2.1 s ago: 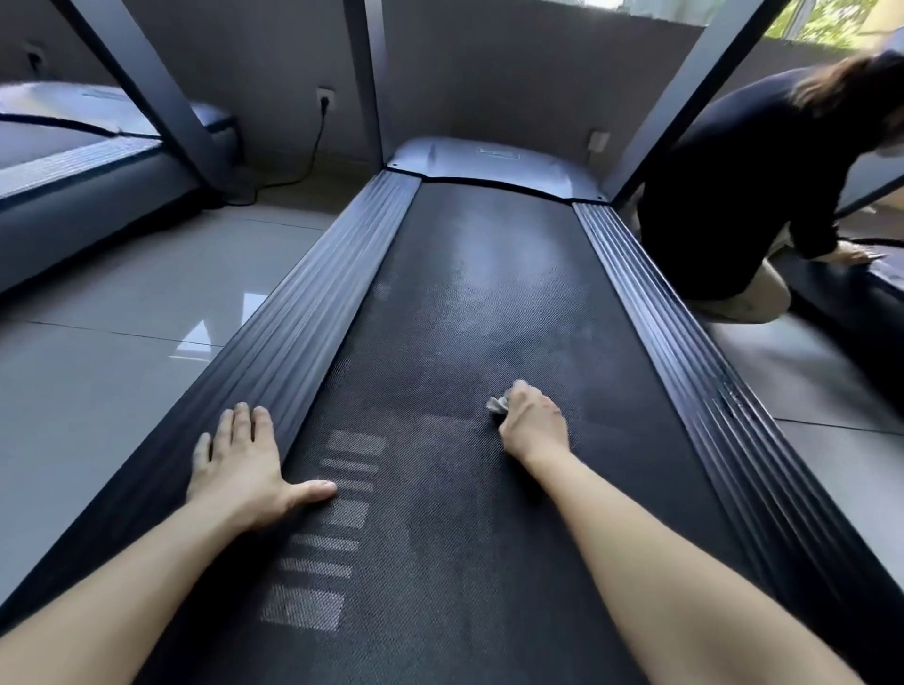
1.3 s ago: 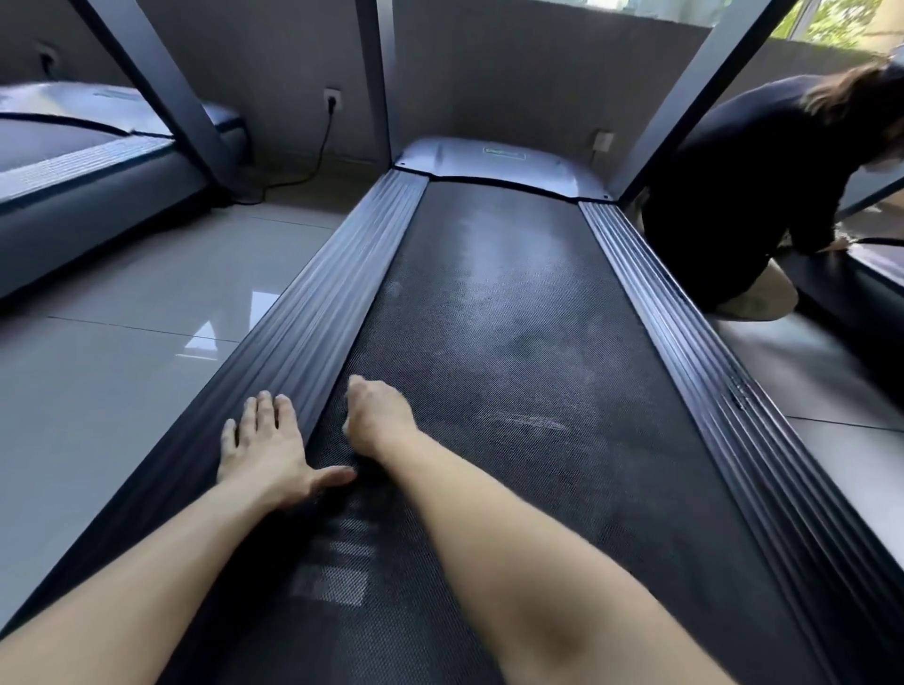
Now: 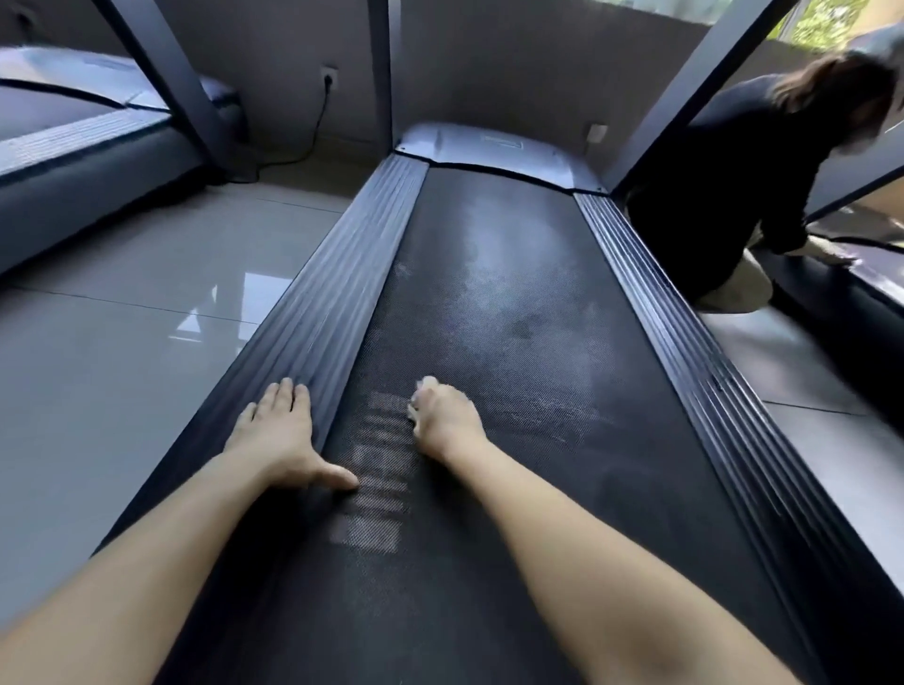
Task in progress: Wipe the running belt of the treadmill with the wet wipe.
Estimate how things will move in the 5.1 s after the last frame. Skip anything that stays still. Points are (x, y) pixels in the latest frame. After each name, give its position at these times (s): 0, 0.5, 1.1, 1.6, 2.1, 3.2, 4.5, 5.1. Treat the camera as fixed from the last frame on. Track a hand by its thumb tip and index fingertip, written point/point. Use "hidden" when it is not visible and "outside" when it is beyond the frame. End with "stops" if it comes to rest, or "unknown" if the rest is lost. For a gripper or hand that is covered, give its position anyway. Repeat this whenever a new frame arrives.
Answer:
crumpled grey-white wet wipe: (415, 401) (685, 464) (708, 483) (728, 500) (350, 436) (377, 463) (348, 513) (810, 627)
left hand: (363, 479)/(296, 376) (375, 471)/(286, 386) (360, 528)/(272, 423) (367, 532)/(274, 424) (352, 528)/(264, 440) (323, 594)/(243, 479) outside/(221, 529) outside/(224, 529)
right hand: (414, 413)/(424, 403) (676, 497)/(685, 484) (387, 439)/(384, 423) (718, 536)/(733, 522) (340, 491)/(339, 461) (343, 517)/(353, 486) (328, 584)/(339, 538) (769, 679)/(808, 642)

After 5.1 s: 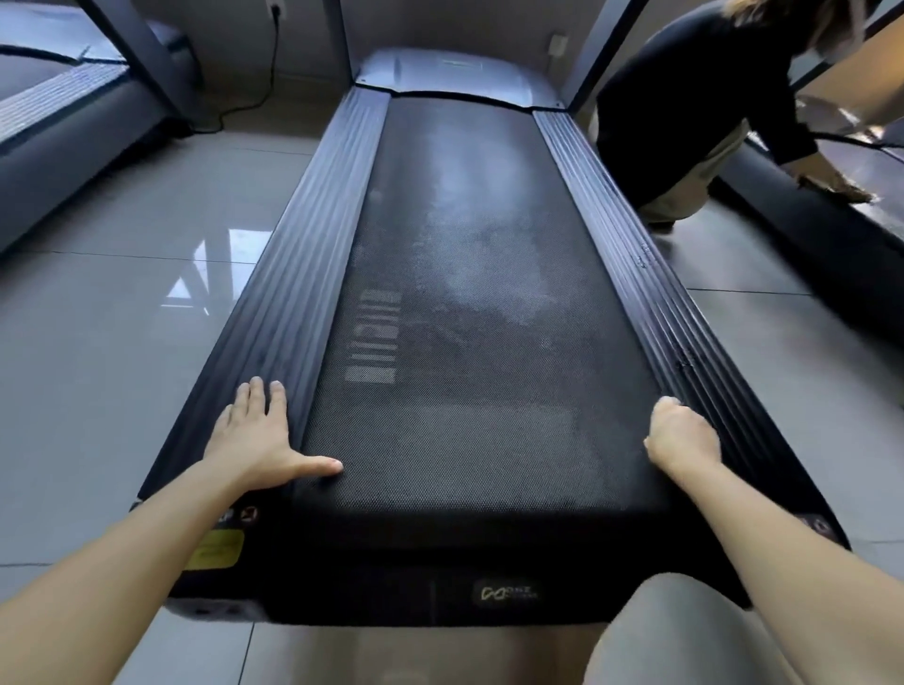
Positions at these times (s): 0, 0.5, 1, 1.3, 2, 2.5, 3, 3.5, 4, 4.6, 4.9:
crumpled grey-white wet wipe: (672, 403) (378, 391) (591, 412) (644, 434) (509, 431) (491, 441) (562, 454) (478, 474) (486, 472) (557, 472) (609, 420)
left hand: (348, 460)/(272, 375) (326, 482)/(272, 379) (331, 482)/(269, 382) (339, 475)/(273, 375) (326, 440)/(269, 380) (323, 443)/(267, 386) (326, 473)/(287, 429) (305, 471)/(295, 424) (348, 489)/(302, 423) (408, 535)/(374, 471) (422, 538)/(389, 453)
right hand: (645, 436)/(672, 413) (369, 434)/(375, 407) (582, 446)/(591, 419) (633, 459)/(642, 447) (517, 465)/(514, 440) (480, 480)/(498, 448) (565, 488)/(570, 464) (474, 500)/(467, 491) (488, 493)/(483, 488) (569, 500)/(556, 486) (570, 446)/(589, 427)

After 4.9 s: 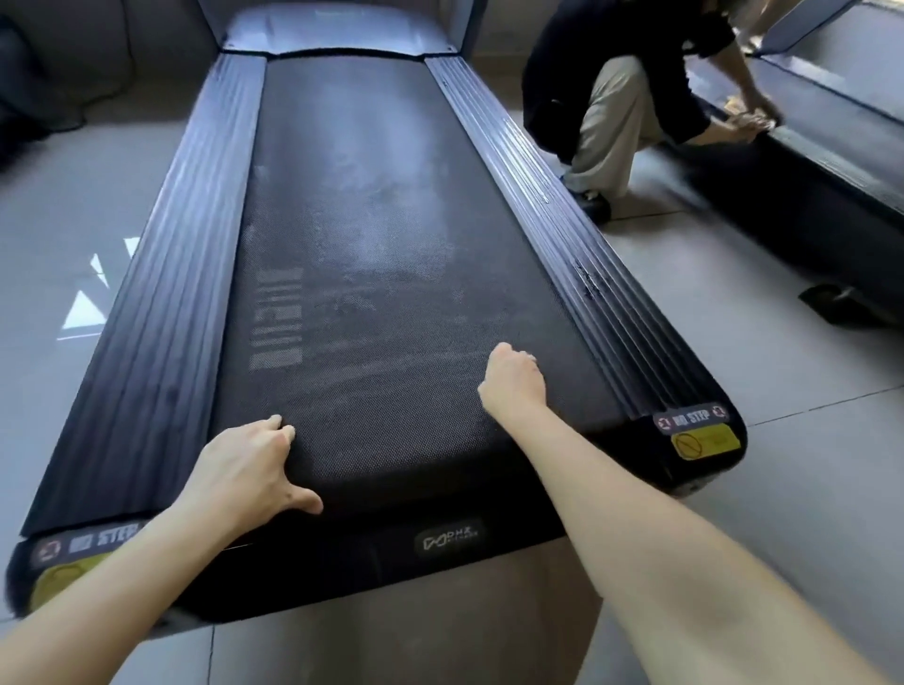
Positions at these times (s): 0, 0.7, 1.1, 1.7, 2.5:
crumpled grey-white wet wipe: (521, 354) (302, 367) (345, 482) outside hidden
left hand: (342, 506)/(300, 432) (274, 507)/(200, 428) (266, 505)/(235, 462) outside unknown
right hand: (489, 387)/(505, 365) (299, 407)/(295, 382) (365, 487)/(356, 493) outside unknown

